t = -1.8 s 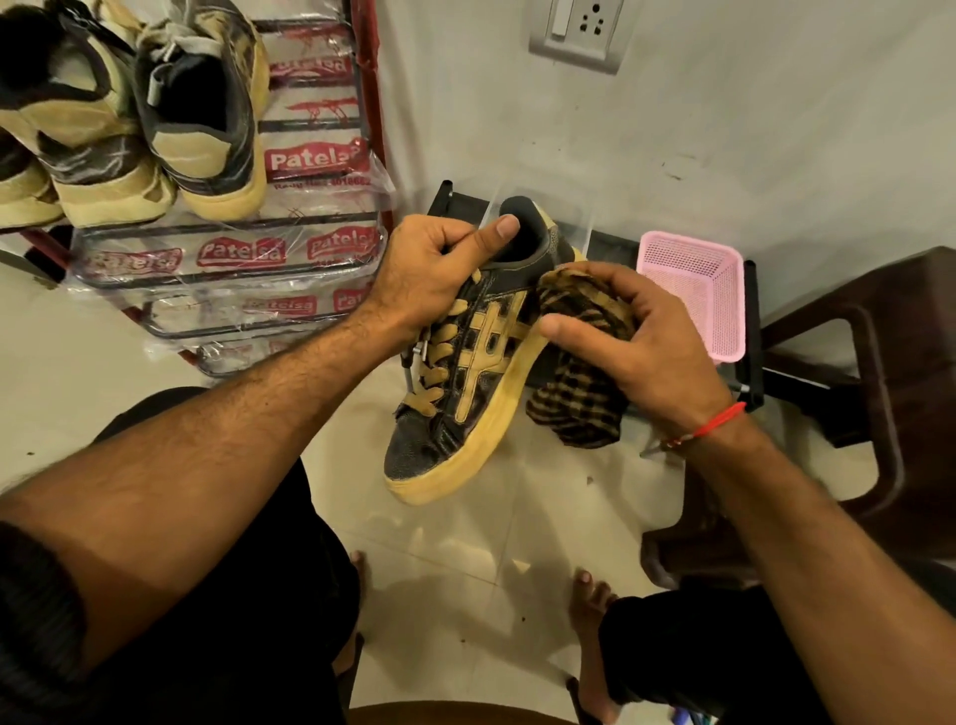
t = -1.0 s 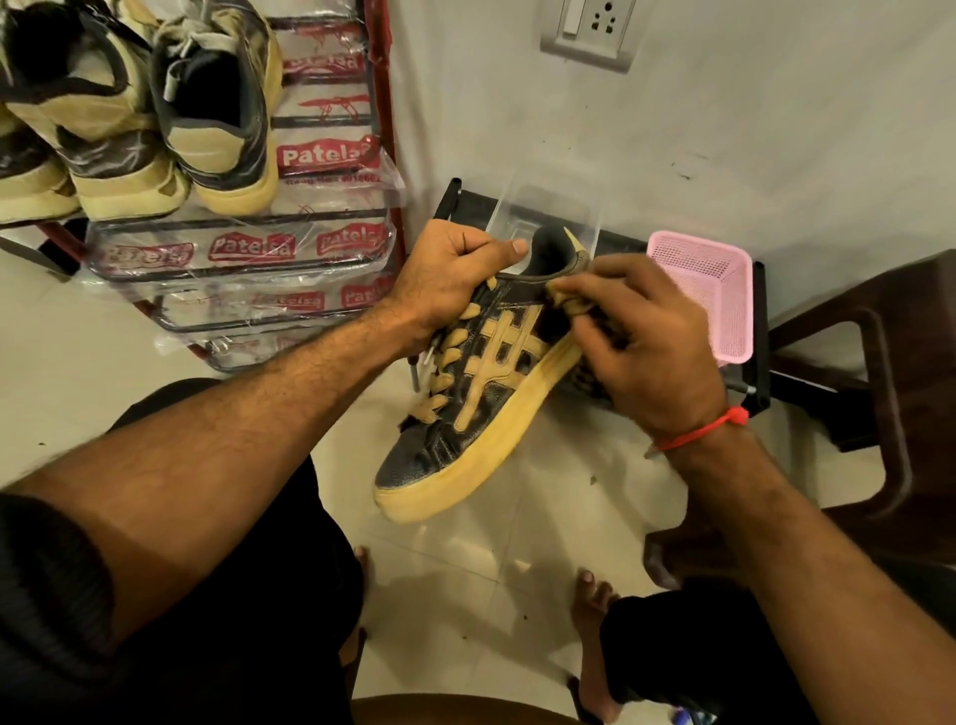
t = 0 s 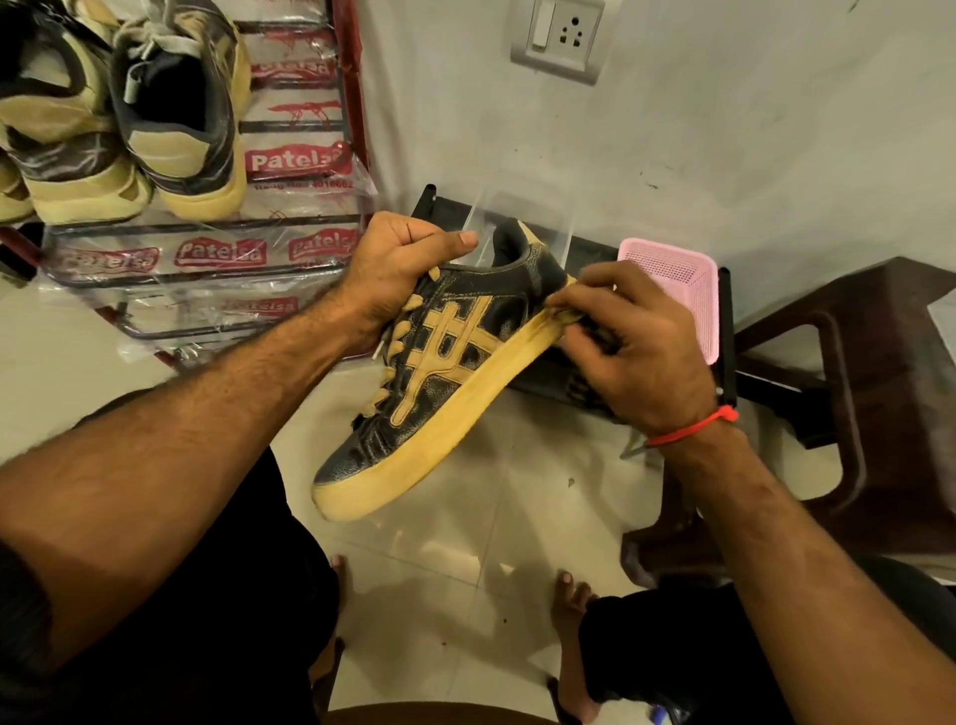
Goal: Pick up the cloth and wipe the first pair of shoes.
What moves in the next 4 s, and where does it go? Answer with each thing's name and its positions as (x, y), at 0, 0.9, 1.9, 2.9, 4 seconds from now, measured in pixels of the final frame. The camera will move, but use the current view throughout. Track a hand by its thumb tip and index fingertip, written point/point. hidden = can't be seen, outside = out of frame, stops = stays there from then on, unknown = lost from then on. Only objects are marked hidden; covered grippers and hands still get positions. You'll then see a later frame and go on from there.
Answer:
grey and yellow sneaker: (441, 371) (437, 384) (476, 421) (542, 399) (537, 331)
checkered cloth: (586, 341) (589, 350) (551, 418) (624, 393) (683, 278)
left hand: (471, 239)/(439, 284) (490, 262)/(442, 304) (508, 275)/(450, 302) (525, 390)/(529, 306) (502, 343)/(483, 281)
right hand: (567, 316)/(554, 295) (572, 300)/(571, 276) (516, 347)/(509, 297) (567, 333)/(551, 294) (641, 271)/(686, 185)

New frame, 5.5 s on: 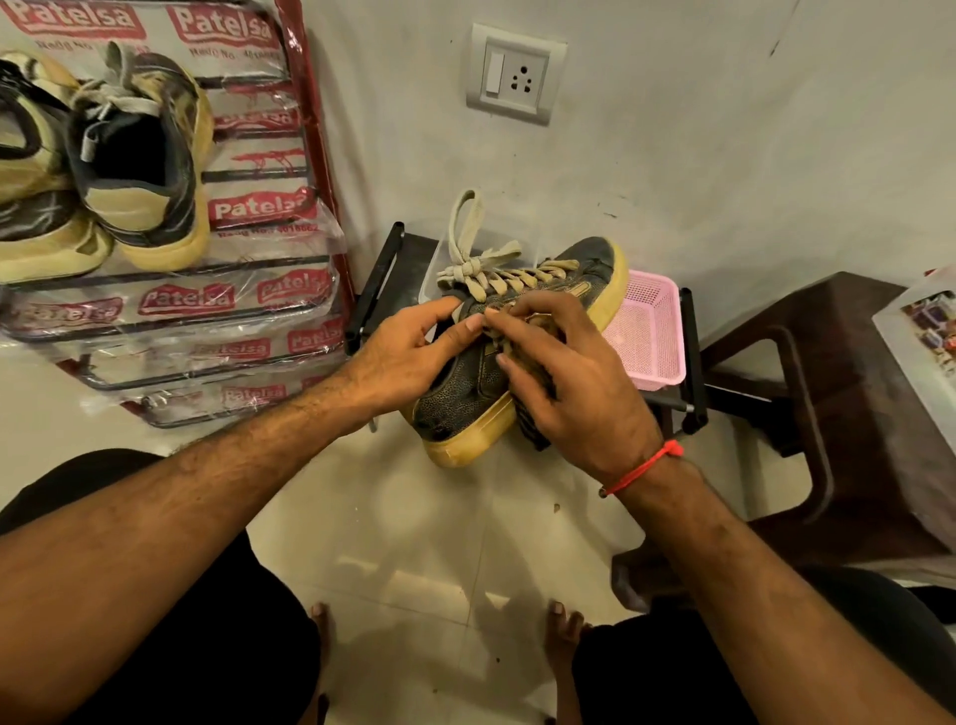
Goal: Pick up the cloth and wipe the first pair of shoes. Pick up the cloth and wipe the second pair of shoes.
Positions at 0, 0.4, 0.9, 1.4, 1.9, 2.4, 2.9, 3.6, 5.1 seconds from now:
grey and yellow sneaker: (515, 321) (510, 315) (514, 319) (525, 334) (544, 321) (510, 303) (499, 311) (469, 293) (257, 100)
checkered cloth: (530, 404) (515, 405) (508, 415) (606, 362) (637, 335) (602, 354) (496, 407) (442, 507) (412, 232)
left hand: (484, 317)/(487, 333) (481, 311)/(479, 331) (474, 315)/(463, 334) (482, 336)/(479, 320) (476, 340)/(489, 312) (461, 326)/(459, 300) (460, 300)/(439, 328) (433, 264)/(418, 305) (291, 119)/(267, 149)
right hand: (515, 348)/(507, 305) (512, 352)/(503, 324) (518, 345)/(508, 323) (605, 305)/(596, 286) (650, 283)/(640, 261) (604, 312)/(602, 286) (499, 364)/(495, 347) (422, 434)/(405, 423) (417, 227)/(461, 190)

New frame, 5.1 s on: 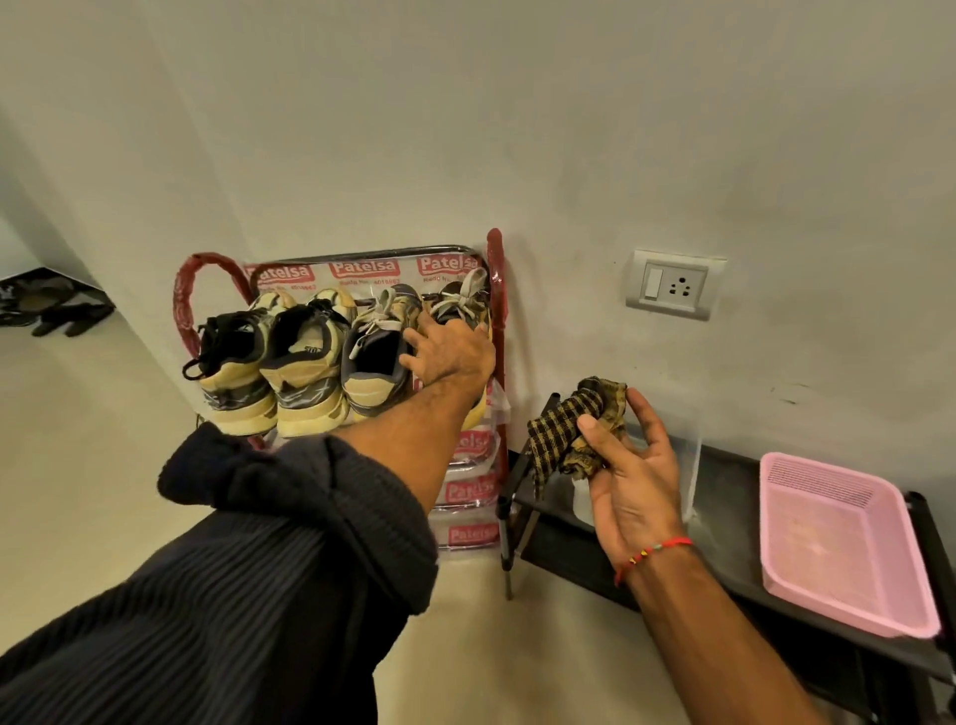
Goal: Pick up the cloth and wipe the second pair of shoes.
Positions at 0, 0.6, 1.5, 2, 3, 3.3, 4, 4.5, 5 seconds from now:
grey and yellow sneaker: (463, 317) (452, 355) stops
grey and yellow sneaker: (378, 351) (383, 353) (356, 327) (562, 459) (641, 593) (652, 579) (654, 621) (643, 595) (643, 593)
checkered cloth: (575, 426) (533, 435) (548, 435) (673, 535) (716, 625) (638, 652) (792, 589) (732, 627) (737, 596)
left hand: (484, 328)/(462, 347) (393, 367)/(353, 347) (310, 305)/(312, 267) (505, 444)/(528, 386) (608, 530)/(628, 498) (614, 537)/(633, 506) (622, 533)/(640, 513) (604, 510)/(625, 497) (606, 508)/(622, 497)
right hand: (581, 425)/(622, 390) (534, 435)/(576, 392) (555, 441)/(582, 394) (673, 505)/(687, 446) (727, 603)/(697, 546) (668, 631)/(637, 589) (808, 570)/(779, 523) (726, 597)/(696, 562) (757, 570)/(726, 538)

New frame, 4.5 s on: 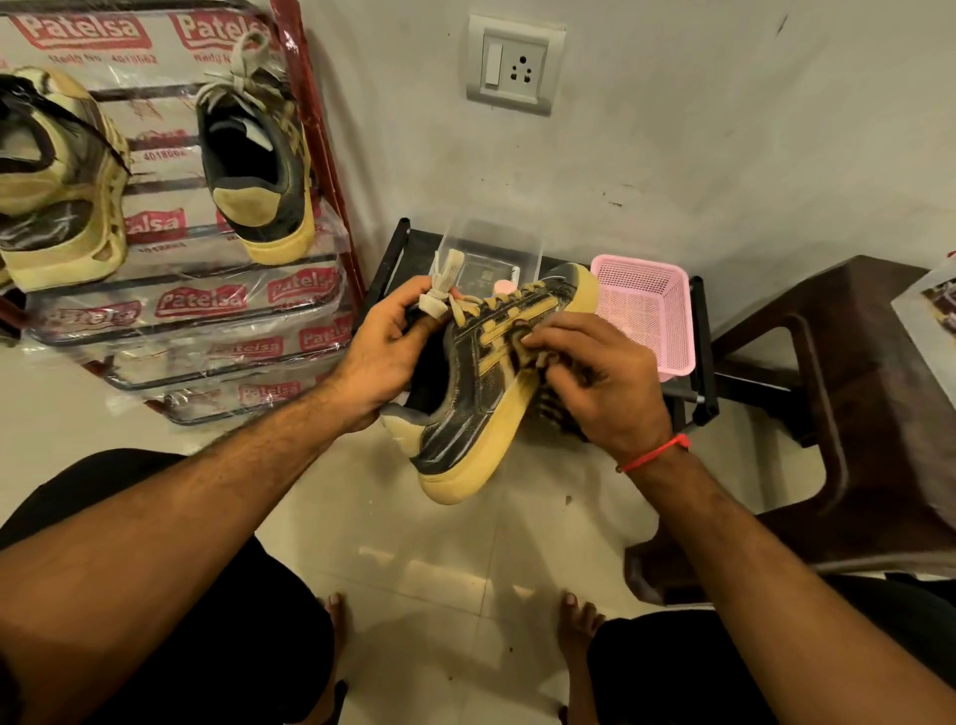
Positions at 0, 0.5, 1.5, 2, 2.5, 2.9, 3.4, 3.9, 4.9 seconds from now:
grey and yellow sneaker: (485, 381) (485, 380) (465, 366) (469, 371) (481, 397) (471, 390) (458, 396) (434, 389) (462, 371)
checkered cloth: (553, 386) (558, 362) (506, 435) (509, 437) (612, 347) (547, 369) (502, 398) (534, 377) (553, 380)
left hand: (446, 311)/(464, 295) (448, 309)/(462, 296) (429, 301)/(446, 283) (435, 302)/(451, 286) (455, 321)/(474, 302) (446, 313)/(464, 297) (455, 325)/(472, 301) (464, 297)/(449, 267) (432, 308)/(460, 248)
right hand: (549, 364)/(526, 341) (574, 339)/(551, 317) (489, 410)/(470, 401) (479, 419)/(462, 412) (628, 320)/(606, 297) (555, 338)/(531, 318) (514, 364)/(487, 347) (538, 344)/(513, 321) (494, 378)/(502, 340)

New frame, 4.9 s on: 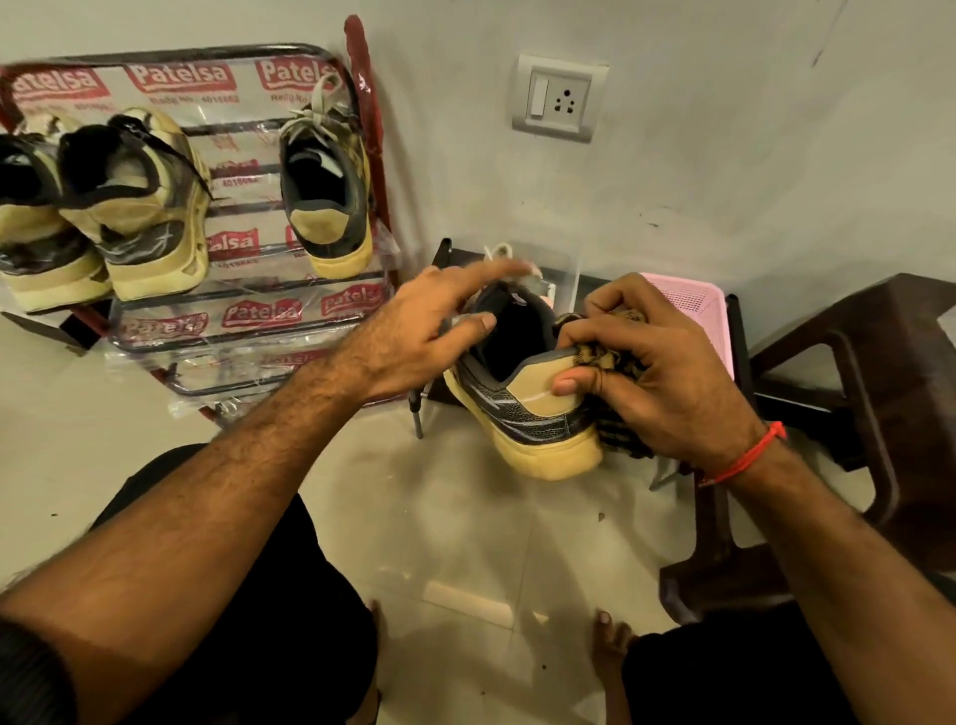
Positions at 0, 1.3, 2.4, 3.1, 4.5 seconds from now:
grey and yellow sneaker: (520, 374) (518, 346) (505, 384) (510, 368) (505, 391)
checkered cloth: (609, 381) (616, 327) (594, 348) (613, 353) (609, 381)
left hand: (492, 316)/(517, 262) (534, 312)/(500, 301) (522, 308)/(515, 315) (495, 310)/(477, 328) (492, 320)/(486, 335)
right hand: (555, 378)/(559, 345) (613, 319)/(618, 247) (589, 334)/(581, 295) (603, 327)/(595, 293) (562, 379)/(553, 345)

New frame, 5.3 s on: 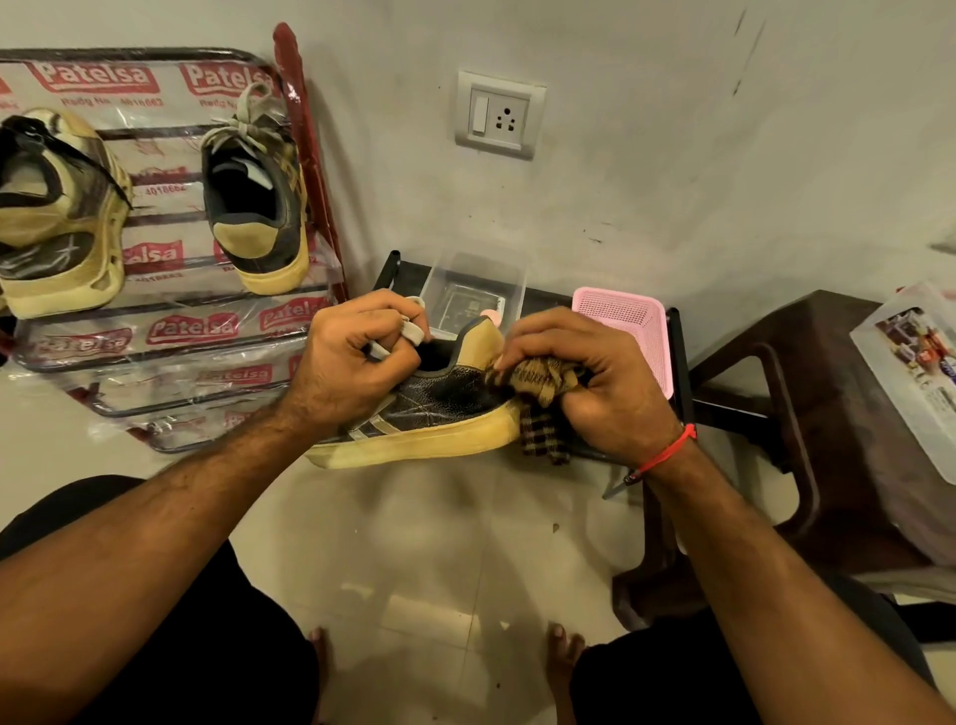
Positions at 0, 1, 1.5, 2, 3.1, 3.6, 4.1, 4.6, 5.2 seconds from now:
grey and yellow sneaker: (426, 404) (409, 444) (406, 432) (445, 453) (421, 438) (448, 408) (455, 394) (442, 408) (429, 408)
checkered cloth: (541, 396) (534, 370) (521, 365) (513, 371) (468, 420) (502, 380) (522, 364) (470, 366) (479, 391)
left hand: (412, 330)/(402, 355) (432, 326)/(412, 363) (410, 293)/(406, 350) (440, 312)/(418, 370) (430, 294)/(418, 343) (463, 322)/(451, 292) (479, 360)/(440, 263) (442, 320)/(423, 273) (451, 319)/(433, 270)
right hand: (550, 380)/(508, 351) (543, 363)/(515, 328) (527, 348)/(509, 315) (507, 353)/(495, 323) (449, 401)/(435, 371) (499, 354)/(490, 328) (508, 334)/(510, 307) (487, 376)/(464, 319) (463, 389)/(446, 361)

